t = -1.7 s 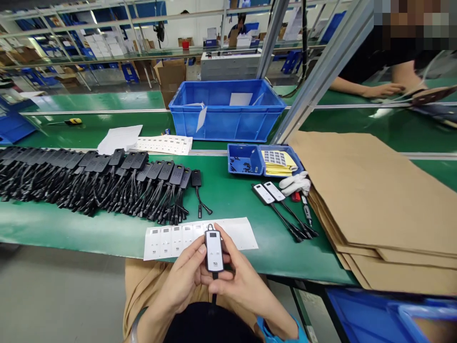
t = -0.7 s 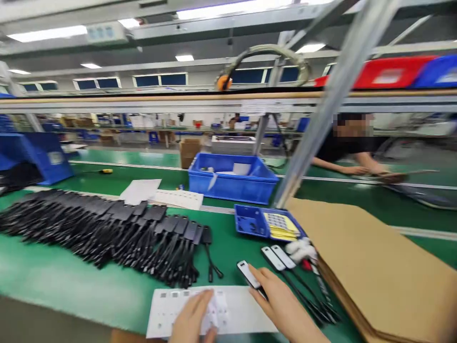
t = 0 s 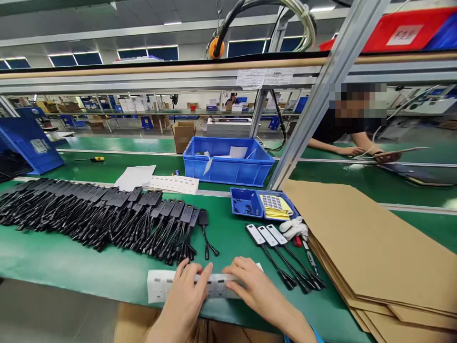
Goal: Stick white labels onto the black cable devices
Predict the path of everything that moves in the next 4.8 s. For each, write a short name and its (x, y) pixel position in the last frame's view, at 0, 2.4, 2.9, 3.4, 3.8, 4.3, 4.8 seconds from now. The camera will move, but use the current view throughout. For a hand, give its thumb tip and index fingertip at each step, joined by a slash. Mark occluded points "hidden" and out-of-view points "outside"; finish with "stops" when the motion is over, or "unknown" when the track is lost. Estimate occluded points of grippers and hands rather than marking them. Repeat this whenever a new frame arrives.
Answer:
white label backing sheet: (205, 285) hidden hidden (192, 277) (214, 290) (214, 282) (211, 280)
white label: hidden hidden hidden hidden (226, 293) (261, 265) (267, 279)
white label: hidden hidden hidden hidden (213, 288) (210, 281) (213, 277)

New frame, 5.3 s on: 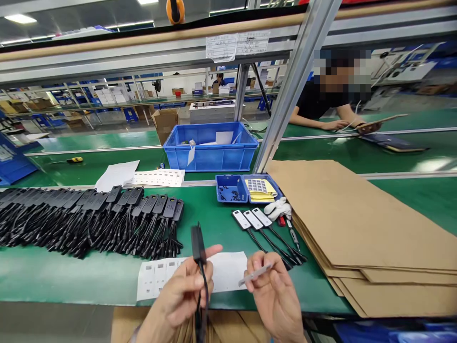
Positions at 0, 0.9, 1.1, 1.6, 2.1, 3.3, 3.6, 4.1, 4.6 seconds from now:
black cable device: (198, 243) (205, 290) (209, 294) (208, 293) (210, 294) (209, 294) (207, 295) (207, 289) (209, 280)
white label: (256, 273) (212, 286) (202, 292) (206, 292) (204, 289) (208, 291) (205, 292) (205, 288) (208, 279)
left hand: (205, 277)/(215, 249) (207, 304)/(210, 276) (208, 319)/(204, 273) (209, 317)/(205, 274) (210, 317)/(206, 273) (212, 313)/(208, 278) (204, 297)/(210, 283) (201, 286)/(207, 273) (202, 279)/(204, 265)
right hand: (273, 268)/(265, 271) (222, 269)/(227, 274) (212, 275)/(218, 278) (214, 274)/(221, 280) (209, 275)/(216, 280) (211, 276)/(216, 279) (210, 277)/(211, 266) (204, 316)/(209, 259) (211, 295)/(210, 258)

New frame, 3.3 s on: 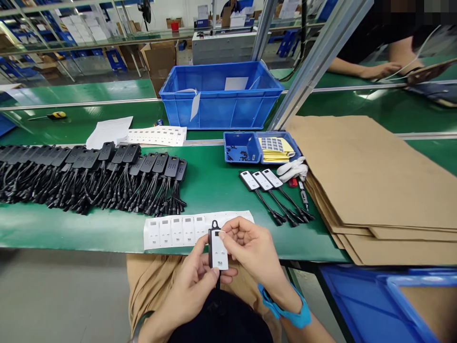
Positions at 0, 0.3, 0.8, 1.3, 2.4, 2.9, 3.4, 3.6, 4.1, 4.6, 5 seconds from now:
black cable device: (216, 249) (215, 250) (215, 245) (217, 237) (271, 174) stops
white label: (219, 250) (215, 250) (215, 245) (217, 237) (271, 174) stops
black cable device: (181, 170) (181, 170) (181, 170) (181, 170) (181, 170) (181, 170) (173, 172) (187, 199) (209, 229) (214, 233) (214, 233)
white label: (200, 228) (200, 228) (200, 228) (200, 228) (201, 234) (227, 215) (231, 222) (233, 226) (217, 231) (215, 235) (215, 236)
left hand: (221, 266)/(214, 233) (212, 252)/(216, 238) (208, 241)/(213, 229) (208, 235)/(209, 222) (184, 258)/(197, 254) (175, 211)/(179, 203) (175, 182)/(165, 168) (194, 208)/(189, 198) (211, 247)/(209, 220) (216, 253)/(214, 224) (215, 251)/(213, 224)
right hand: (219, 233)/(223, 235) (217, 233)/(218, 223) (211, 266)/(215, 217) (218, 249)/(217, 216) (206, 225)/(200, 222) (245, 212)/(242, 214) (251, 219)/(247, 220) (256, 217)/(249, 217) (221, 214)/(225, 219) (217, 218)/(221, 221) (217, 219)/(220, 222)

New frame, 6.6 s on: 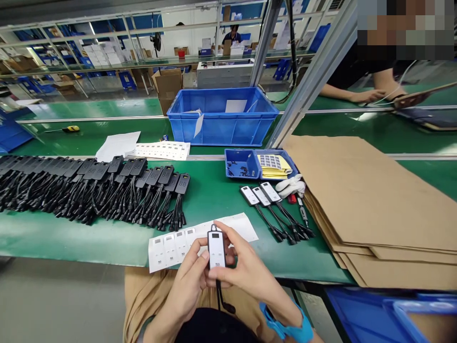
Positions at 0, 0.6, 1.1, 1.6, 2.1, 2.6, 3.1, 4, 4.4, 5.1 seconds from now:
black cable device: (216, 251) (217, 238) (259, 194) stops
white label: (216, 251) (217, 238) (259, 192) stops
black cable device: (183, 183) (183, 183) (183, 183) (183, 183) (183, 183) (188, 199) (210, 243) (216, 248) stops
white label: (191, 239) (191, 239) (192, 241) (191, 243) (214, 235) (228, 231) (222, 242) (218, 250) (218, 250) (214, 249)
left hand: (211, 248)/(214, 240) (211, 236)/(213, 226) (206, 268)/(214, 262) (174, 274)/(188, 262) (181, 203)/(176, 199) (192, 209)/(185, 198) (211, 257)/(210, 231) (215, 265)/(212, 235) (217, 264)/(214, 235) (206, 247)/(210, 236)
right hand: (210, 272)/(212, 224) (219, 253)/(218, 220) (256, 205)/(250, 196) (196, 238)/(191, 235) (231, 232)/(231, 238) (249, 232)/(247, 231) (225, 226)/(229, 230) (218, 233)/(221, 237) (218, 234)/(221, 237) (210, 249)/(210, 221)

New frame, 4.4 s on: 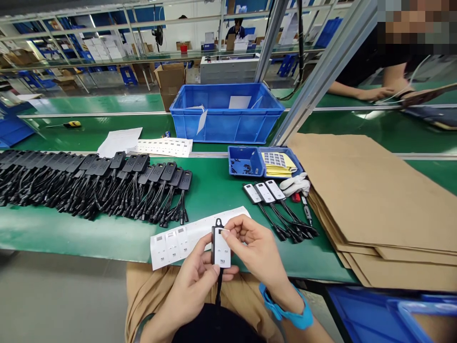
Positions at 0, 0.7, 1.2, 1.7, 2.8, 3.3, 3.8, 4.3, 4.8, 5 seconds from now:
black cable device: (219, 246) (218, 246) (216, 243) (241, 204) (254, 193) stops
white label: (222, 248) (218, 246) (216, 243) (241, 204) (254, 193) stops
black cable device: (186, 180) (186, 180) (186, 180) (186, 180) (186, 180) (186, 180) (190, 177) (197, 219) (206, 237) (207, 240)
white label: (182, 242) (182, 242) (182, 242) (182, 242) (179, 244) (214, 227) (229, 230) (236, 229) (234, 235) (224, 236)
left hand: (221, 261)/(217, 233) (210, 244)/(214, 233) (215, 241)/(213, 232) (218, 241)/(220, 224) (165, 275)/(179, 265) (181, 204)/(181, 202) (188, 196)/(176, 181) (201, 224)/(205, 225) (210, 249)/(209, 232) (212, 255)/(209, 233)
right hand: (223, 231)/(226, 234) (214, 246)/(214, 219) (221, 242)/(214, 219) (238, 221)/(235, 203) (188, 234)/(185, 238) (228, 222)/(228, 227) (242, 226)/(241, 232) (251, 220)/(246, 228) (246, 221)/(245, 226) (231, 221)/(236, 227)

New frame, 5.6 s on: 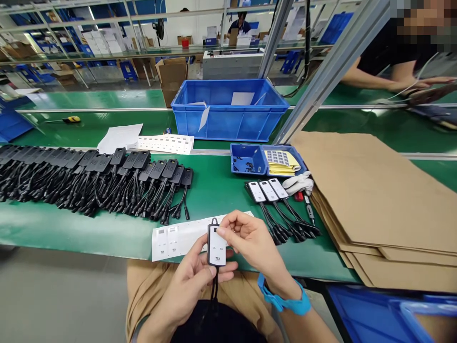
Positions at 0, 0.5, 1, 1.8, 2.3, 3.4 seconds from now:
left hand: (218, 264)/(214, 233) (216, 261)/(214, 233) (216, 264)/(214, 234) (219, 263)/(215, 233) (218, 261)/(215, 233) (211, 246)/(214, 236)
right hand: (216, 228)/(223, 232) (218, 230)/(222, 233) (220, 231)/(223, 234) (220, 232)/(224, 237) (219, 232)/(224, 237) (209, 265)/(209, 221)

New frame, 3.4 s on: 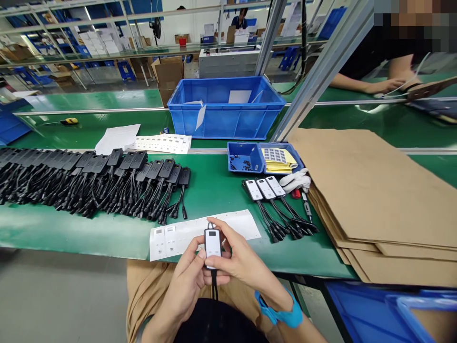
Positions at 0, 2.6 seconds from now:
black cable device: (213, 248) (73, 283)
white label: (213, 247) (72, 285)
left hand: (206, 245)/(210, 235) (44, 287)/(82, 276)

